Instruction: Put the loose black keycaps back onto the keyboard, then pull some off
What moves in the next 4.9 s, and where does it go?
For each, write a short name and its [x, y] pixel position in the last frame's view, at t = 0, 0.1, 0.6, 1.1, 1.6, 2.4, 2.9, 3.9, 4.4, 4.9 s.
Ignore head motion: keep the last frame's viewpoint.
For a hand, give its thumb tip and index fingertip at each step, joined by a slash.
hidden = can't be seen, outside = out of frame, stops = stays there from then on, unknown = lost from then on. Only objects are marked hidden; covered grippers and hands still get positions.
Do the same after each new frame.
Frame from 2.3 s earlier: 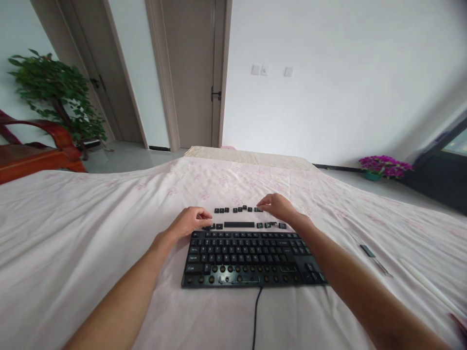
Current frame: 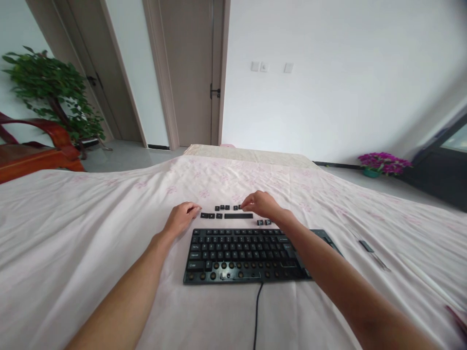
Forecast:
black keyboard: [261, 257] [261, 257] [261, 257] [261, 257] [261, 257] [261, 257] [261, 257] [263, 249] [258, 242] [258, 242]
black modifier keycap: [283, 223] [283, 223] [283, 223] [283, 223] [282, 221] [275, 221] [272, 217] [277, 216] stops
left hand: [200, 209]/[201, 211] [200, 209]/[201, 211] [200, 210]/[201, 211] [200, 210]/[201, 212] [200, 211]/[201, 212] [200, 211]/[201, 212] [200, 211]/[201, 212] [186, 218]/[188, 205] [170, 206]/[174, 199] [177, 206]/[173, 197]
right hand: [246, 210]/[243, 209] [254, 211]/[252, 210] [265, 221]/[263, 219] [266, 211]/[264, 210] [286, 223]/[279, 220] [278, 220]/[276, 219] [277, 217]/[274, 214] [320, 227]/[317, 218] [333, 224]/[326, 223] [326, 223]/[322, 219]

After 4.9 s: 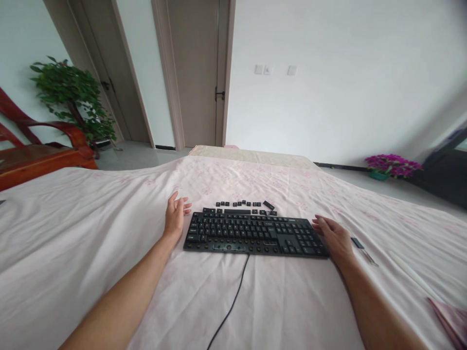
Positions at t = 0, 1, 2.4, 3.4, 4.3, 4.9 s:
small black keycap: [218, 204] [218, 204] hidden [223, 214] hidden hidden
left hand: [182, 200]/[179, 193] [188, 202]/[183, 194] [189, 204]/[193, 200] [190, 205]/[194, 202] stops
right hand: [319, 219]/[316, 217] [305, 207]/[304, 204] [223, 221]/[218, 222] [223, 215]/[220, 215] [218, 236]/[214, 232] [211, 238]/[208, 237]

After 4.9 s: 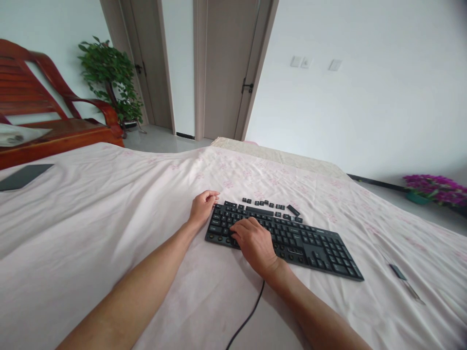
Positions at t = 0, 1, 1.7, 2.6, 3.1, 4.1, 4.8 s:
small black keycap: [244, 199] [244, 199] [244, 199] [245, 199] [242, 189] hidden hidden
right hand: [235, 234]/[232, 233] [236, 237]/[234, 242] [248, 232]/[236, 228] [246, 198]/[246, 197] [243, 189]/[240, 190] [247, 235]/[245, 232] [238, 237]/[237, 235]

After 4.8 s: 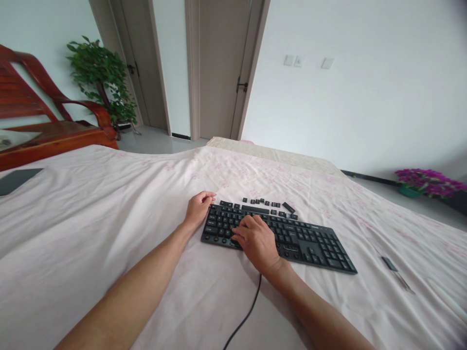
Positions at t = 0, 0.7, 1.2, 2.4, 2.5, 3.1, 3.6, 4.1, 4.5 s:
right hand: [234, 236]/[233, 234] [235, 237]/[236, 238] [237, 236]/[233, 237] [237, 236]/[237, 243] [237, 236]/[238, 243] [241, 246]/[234, 242] [259, 209]/[253, 206] [247, 197]/[246, 197] [247, 199]/[246, 199]

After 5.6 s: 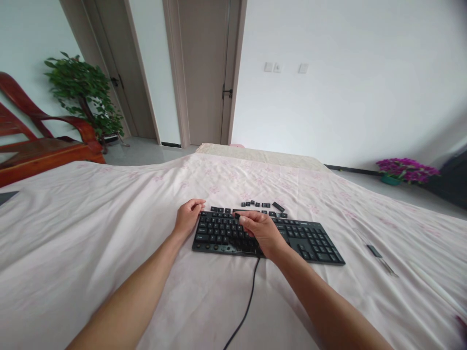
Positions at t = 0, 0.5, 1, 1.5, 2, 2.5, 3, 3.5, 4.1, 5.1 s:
right hand: [239, 219]/[235, 219] [238, 241]/[234, 240] [235, 242]/[235, 245] [236, 243]/[234, 247] [236, 247]/[233, 248] [240, 247]/[232, 248] [257, 208]/[252, 207] [245, 201]/[244, 202] stops

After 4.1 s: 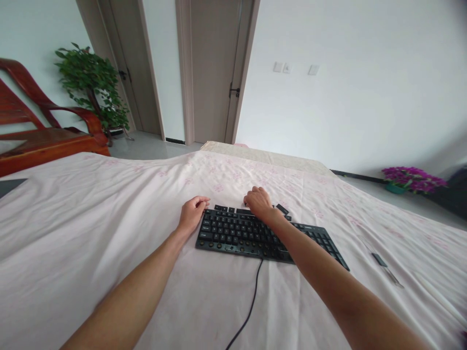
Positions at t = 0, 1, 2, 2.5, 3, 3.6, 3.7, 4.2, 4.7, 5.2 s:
small black keycap: [247, 204] [246, 204] [240, 202] [236, 213] [238, 217] [240, 216] [241, 218] [242, 217] [239, 221] [244, 220]
left hand: [206, 203]/[209, 200] [207, 204]/[210, 201] [221, 205]/[222, 198] [236, 215]/[236, 209] [235, 219]/[235, 215] [235, 219]/[235, 215] [236, 219]/[235, 215] [238, 219]/[239, 214] stops
right hand: [248, 203]/[248, 205] [247, 203]/[246, 205] [241, 201]/[240, 204] [238, 212]/[237, 216] [238, 216]/[236, 218] [239, 217]/[235, 216] [240, 217]/[236, 216] [240, 216]/[236, 216] [239, 220]/[236, 220] [243, 220]/[239, 219]

